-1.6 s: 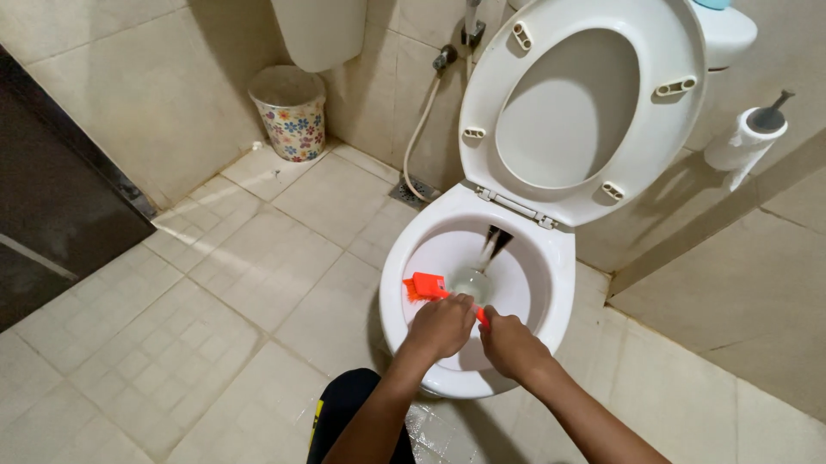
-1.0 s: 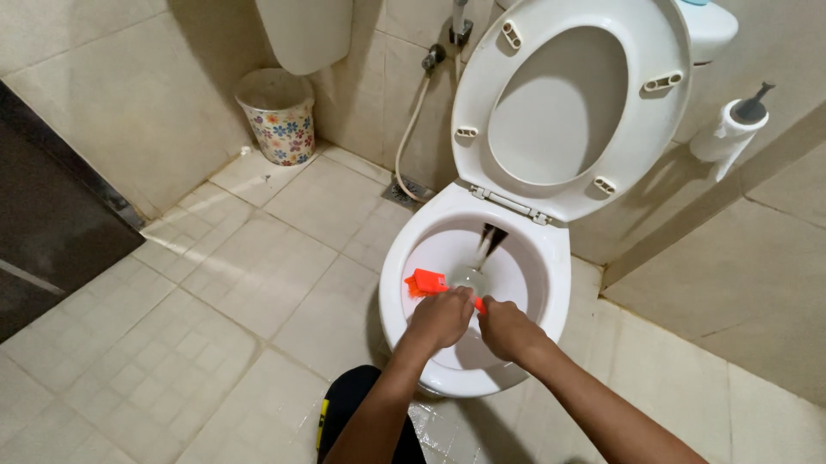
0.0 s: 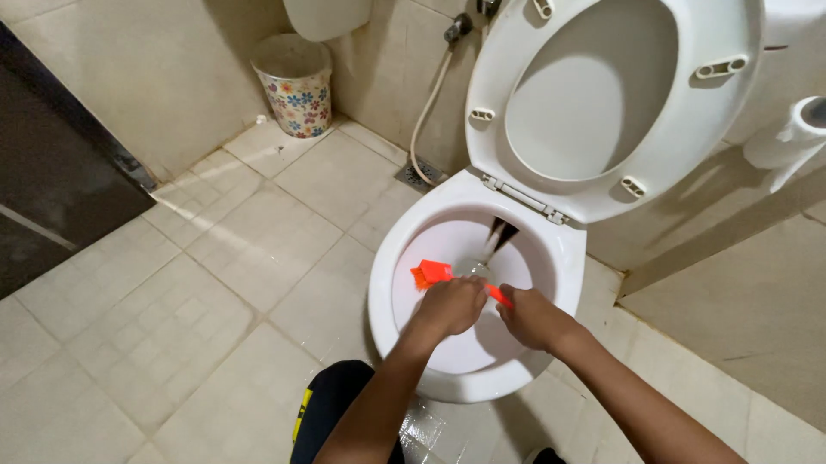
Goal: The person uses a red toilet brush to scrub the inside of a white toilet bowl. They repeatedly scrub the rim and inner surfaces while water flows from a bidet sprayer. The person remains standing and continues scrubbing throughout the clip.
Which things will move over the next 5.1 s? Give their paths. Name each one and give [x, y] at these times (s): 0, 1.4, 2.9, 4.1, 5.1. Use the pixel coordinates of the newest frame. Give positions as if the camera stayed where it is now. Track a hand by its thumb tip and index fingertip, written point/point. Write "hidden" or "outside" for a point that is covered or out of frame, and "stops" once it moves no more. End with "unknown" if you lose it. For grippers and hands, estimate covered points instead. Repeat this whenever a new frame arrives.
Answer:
red toilet brush: [489, 290] [509, 306] [509, 265] [540, 274] [557, 292]
left hand: [483, 293]/[478, 292] [502, 313]/[501, 298] [502, 291]/[494, 259] [532, 300]/[527, 268] [541, 307]/[542, 286]
right hand: [500, 308]/[503, 303] [525, 326]/[526, 322] [526, 278]/[538, 273] [555, 295]/[570, 296] [570, 306]/[586, 304]

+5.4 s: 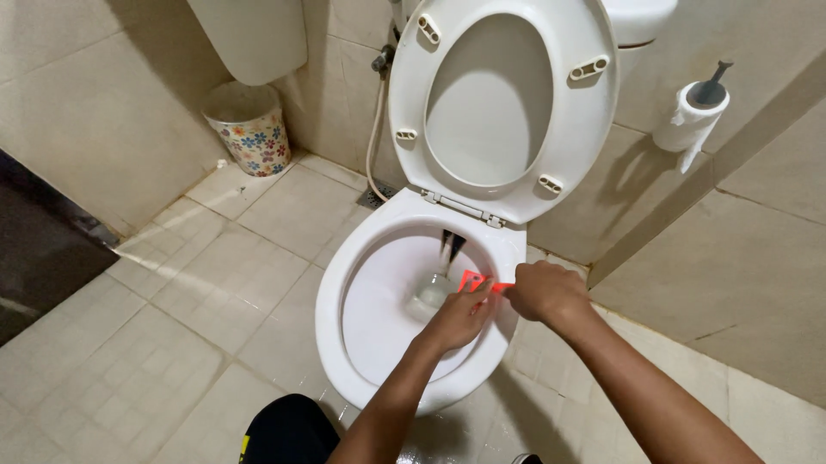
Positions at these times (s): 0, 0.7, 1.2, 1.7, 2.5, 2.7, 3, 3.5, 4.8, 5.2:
red toilet brush: [498, 287] [503, 300] [501, 310] [450, 303] [427, 302] [442, 308] [431, 308] [437, 325] [427, 346] [441, 336]
left hand: [490, 305]/[495, 282] [489, 318]/[495, 294] [488, 329]/[491, 303] [437, 316]/[438, 298] [415, 305]/[416, 294] [432, 318]/[431, 303] [421, 317]/[421, 302] [426, 334]/[428, 318] [418, 351]/[420, 332] [433, 346]/[432, 328]
right hand: [505, 295]/[526, 288] [515, 298]/[541, 315] [512, 306]/[544, 324] [461, 307]/[482, 324] [438, 311]/[431, 290] [457, 315]/[444, 301] [448, 327]/[439, 307] [453, 341]/[446, 321] [437, 370]/[435, 344] [454, 353]/[448, 334]

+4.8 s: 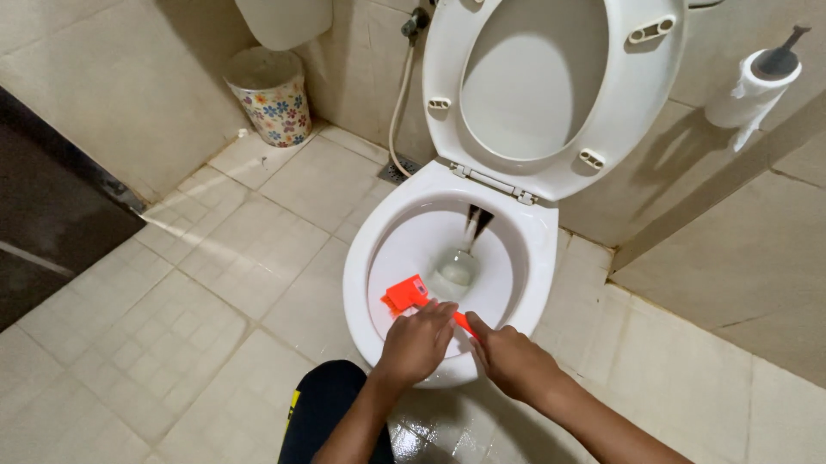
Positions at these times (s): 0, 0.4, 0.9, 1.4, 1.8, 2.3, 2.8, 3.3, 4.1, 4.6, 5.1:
red toilet brush: [461, 320] [475, 311] [448, 278] [454, 271] [457, 277] [468, 295] [470, 311] [503, 320] [511, 336] [517, 341] [483, 329]
left hand: [452, 325]/[452, 306] [467, 320]/[465, 302] [446, 285]/[440, 269] [452, 278]/[445, 264] [455, 285]/[443, 269] [465, 301]/[453, 287] [464, 313]/[453, 308] [502, 326]/[487, 317] [505, 331]/[495, 332] [503, 331]/[492, 334] [475, 323]/[460, 316]
right hand: [473, 343]/[468, 318] [490, 327]/[482, 309] [461, 294]/[456, 277] [464, 284]/[458, 268] [467, 291]/[462, 271] [479, 307]/[468, 286] [485, 324]/[468, 303] [523, 335]/[504, 310] [528, 354]/[507, 328] [552, 372]/[524, 333] [507, 351]/[487, 323]

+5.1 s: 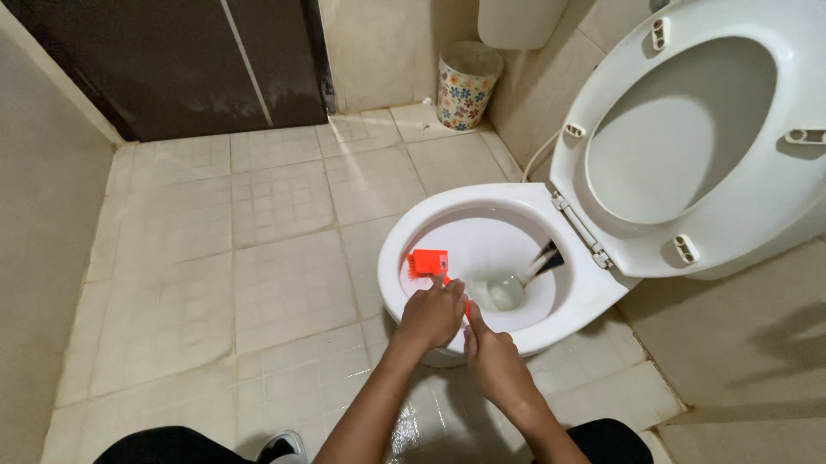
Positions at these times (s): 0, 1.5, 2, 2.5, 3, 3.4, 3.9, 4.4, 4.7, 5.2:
red toilet brush: [466, 307] [470, 312] [489, 322] [476, 314] [476, 284] [496, 310] [486, 303] [478, 298] [483, 322] [475, 306]
left hand: [464, 298]/[459, 290] [466, 304]/[462, 292] [484, 318]/[480, 306] [472, 306]/[466, 297] [471, 276]/[468, 269] [490, 303]/[484, 296] [478, 296]/[474, 282] [472, 291]/[465, 283] [476, 311]/[468, 308] [468, 293]/[459, 292]
right hand: [469, 331]/[472, 304] [474, 336]/[470, 306] [494, 345]/[490, 318] [482, 335]/[479, 307] [479, 303]/[479, 280] [502, 331]/[498, 304] [492, 321]/[491, 294] [484, 321]/[483, 293] [492, 345]/[486, 312] [479, 327]/[478, 296]

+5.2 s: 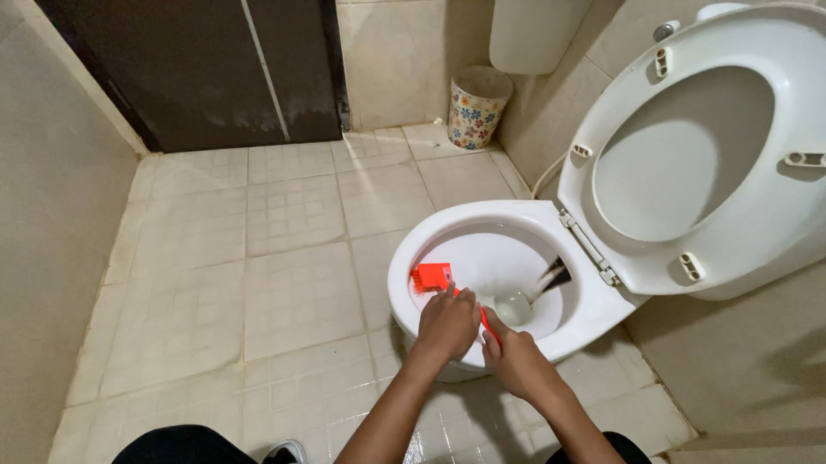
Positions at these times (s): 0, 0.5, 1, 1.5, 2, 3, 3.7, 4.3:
red toilet brush: [483, 317] [495, 321] [502, 334] [483, 311] [495, 313] [488, 303] [492, 299] [502, 305]
left hand: [476, 305]/[467, 303] [490, 311]/[481, 307] [496, 323]/[486, 324] [478, 303]/[470, 306] [490, 307]/[486, 299] [482, 300]/[476, 296] [489, 302]/[483, 287] [501, 298]/[491, 284]
right hand: [486, 337]/[486, 307] [496, 342]/[493, 311] [504, 351]/[502, 328] [487, 333]/[489, 303] [496, 336]/[496, 308] [493, 324]/[491, 300] [500, 323]/[500, 297] [504, 320]/[505, 299]

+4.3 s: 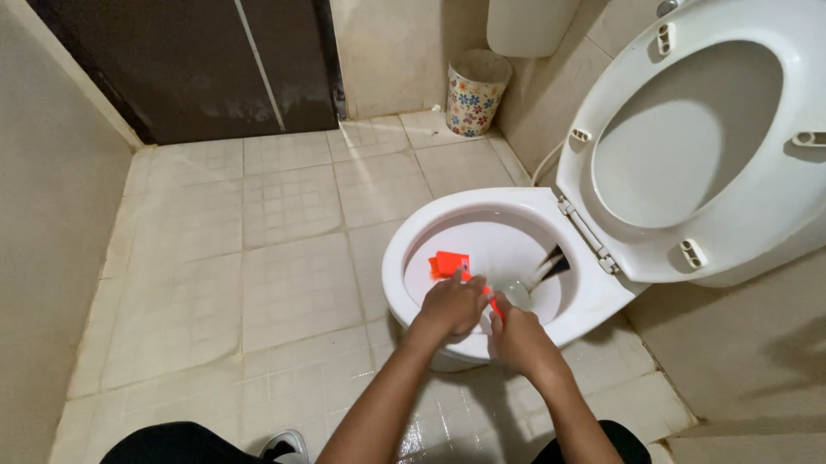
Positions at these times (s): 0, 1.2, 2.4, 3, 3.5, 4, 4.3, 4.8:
red toilet brush: [492, 300] [475, 305] [475, 262] [488, 290] [478, 266] [469, 274] [461, 258] [458, 258]
left hand: [490, 294]/[481, 279] [467, 299]/[466, 288] [470, 260]/[472, 250] [482, 293]/[480, 290] [471, 268]/[478, 260] [464, 277]/[471, 267] [455, 265]/[464, 256] [452, 262]/[464, 254]
right hand: [493, 316]/[494, 294] [482, 328]/[482, 300] [471, 273]/[479, 256] [487, 302]/[496, 288] [476, 277]/[486, 262] [470, 289]/[480, 275] [453, 269]/[465, 256] [448, 265]/[465, 255]

